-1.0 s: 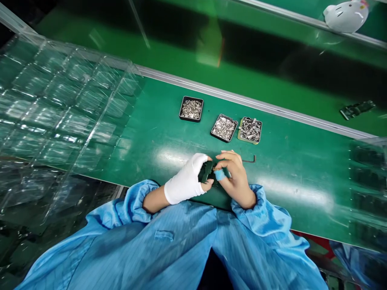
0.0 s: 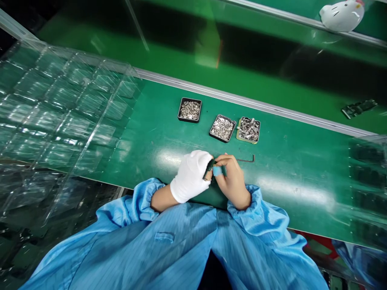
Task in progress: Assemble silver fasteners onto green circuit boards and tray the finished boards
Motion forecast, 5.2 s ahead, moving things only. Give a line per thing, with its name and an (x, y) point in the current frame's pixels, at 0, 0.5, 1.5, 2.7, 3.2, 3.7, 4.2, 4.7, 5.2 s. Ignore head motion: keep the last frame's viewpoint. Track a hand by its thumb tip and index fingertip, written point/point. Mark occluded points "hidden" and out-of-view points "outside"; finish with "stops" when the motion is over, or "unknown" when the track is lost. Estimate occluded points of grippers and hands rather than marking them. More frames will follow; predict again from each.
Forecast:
green circuit board: (210, 168) (206, 160) (204, 157) (204, 157) (204, 157) (204, 157) (204, 157) (205, 163) (206, 165)
left hand: (210, 167)/(213, 159) (208, 166)/(208, 149) (202, 148)/(204, 141) (210, 170)/(203, 173) (216, 168)/(212, 166) (211, 167)/(209, 171) (209, 172)/(204, 175) (208, 168)/(213, 152) (209, 172)/(213, 154)
right hand: (217, 166)/(215, 167) (244, 135)/(240, 134) (229, 130)/(225, 131) (209, 169)/(210, 171) (216, 165)/(216, 167) (214, 169)/(214, 173) (210, 176)/(211, 178) (219, 162)/(214, 163) (222, 164)/(215, 160)

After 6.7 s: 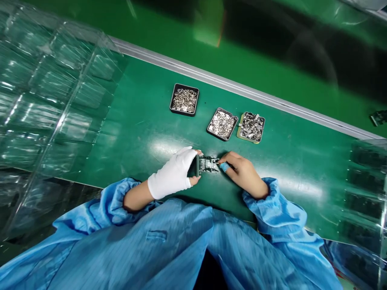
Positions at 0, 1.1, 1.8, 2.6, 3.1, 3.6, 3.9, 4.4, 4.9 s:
green circuit board: (204, 165) (203, 163) (209, 163) (214, 172) stops
black hex key: (220, 164) (220, 162) (244, 159) stops
small silver fastener: hidden hidden hidden hidden (226, 157) (229, 151) (227, 147) (224, 156) hidden
left hand: (197, 174)/(202, 156) (197, 173)/(202, 153) (204, 181)/(204, 148) (200, 159)/(203, 145) (222, 154)/(223, 159) (222, 153)/(226, 149) (219, 148)/(225, 146) (223, 153)/(217, 162) (216, 154)/(216, 162)
right hand: (223, 164)/(217, 164) (228, 168)/(217, 166) (216, 170)/(216, 169) (265, 133)/(262, 132) (229, 159)/(226, 155) (247, 146)/(245, 144) (242, 141)/(240, 135) (228, 155)/(227, 156) (257, 132)/(252, 127)

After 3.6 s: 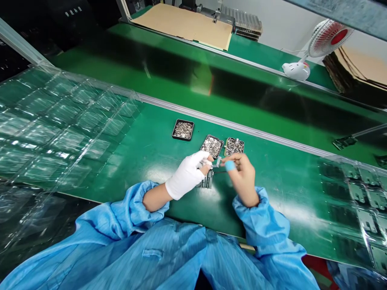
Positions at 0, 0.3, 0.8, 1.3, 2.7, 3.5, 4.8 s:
green circuit board: (205, 180) (205, 180) (205, 180) (205, 180) (201, 180) (203, 178) (309, 131)
left hand: (211, 165)/(213, 162) (208, 162)/(213, 161) (211, 165)/(208, 173) (207, 166)/(207, 173) (200, 176)/(207, 170) (202, 172)/(203, 161) unknown
right hand: (229, 160)/(228, 158) (225, 156)/(224, 152) (215, 165)/(214, 166) (236, 150)/(233, 147) (209, 176)/(205, 175) (209, 172)/(209, 167) (267, 146)/(264, 143)

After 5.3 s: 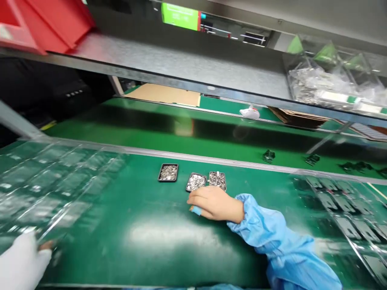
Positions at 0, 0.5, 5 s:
empty clear plastic tray: hidden (38, 191) (232, 133)
right hand: (193, 212)/(189, 205) (133, 190)/(112, 184) (219, 201)/(217, 195)

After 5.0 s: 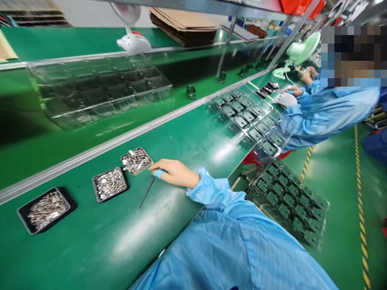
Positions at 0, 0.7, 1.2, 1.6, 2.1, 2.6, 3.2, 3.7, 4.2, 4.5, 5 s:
green circuit board: hidden (108, 242) (85, 253) stops
small silver fastener: hidden hidden hidden hidden hidden hidden (85, 224) (96, 217) (107, 212) (104, 220) (110, 239)
right hand: (149, 174)/(144, 171) (139, 218)/(100, 229) (138, 201)/(116, 195) (138, 201)/(121, 197) (139, 199)/(122, 196) (139, 199)/(122, 198) (91, 219)/(90, 224) (100, 214)/(99, 214) (107, 204)/(105, 204) (96, 221)/(107, 208) (100, 245)/(112, 234)

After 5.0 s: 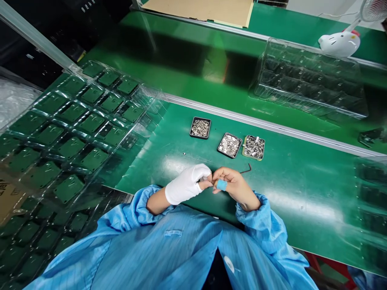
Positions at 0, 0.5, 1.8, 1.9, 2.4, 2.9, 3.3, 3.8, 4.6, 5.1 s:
left hand: (214, 181)/(209, 184) (209, 193)/(208, 186) (210, 181)/(216, 171) (210, 177)/(217, 170) (213, 180)/(214, 170) (211, 176)/(210, 159) (207, 164)/(208, 159) (216, 163)/(218, 161) (211, 179)/(215, 163) (209, 178)/(215, 167)
right hand: (214, 183)/(214, 180) (214, 189)/(213, 192) (219, 177)/(216, 178) (218, 177)/(216, 178) (219, 177)/(216, 176) (234, 149)/(229, 149) (236, 148)/(231, 147) (225, 160)/(224, 163) (223, 171)/(222, 173) (224, 175)/(215, 173)

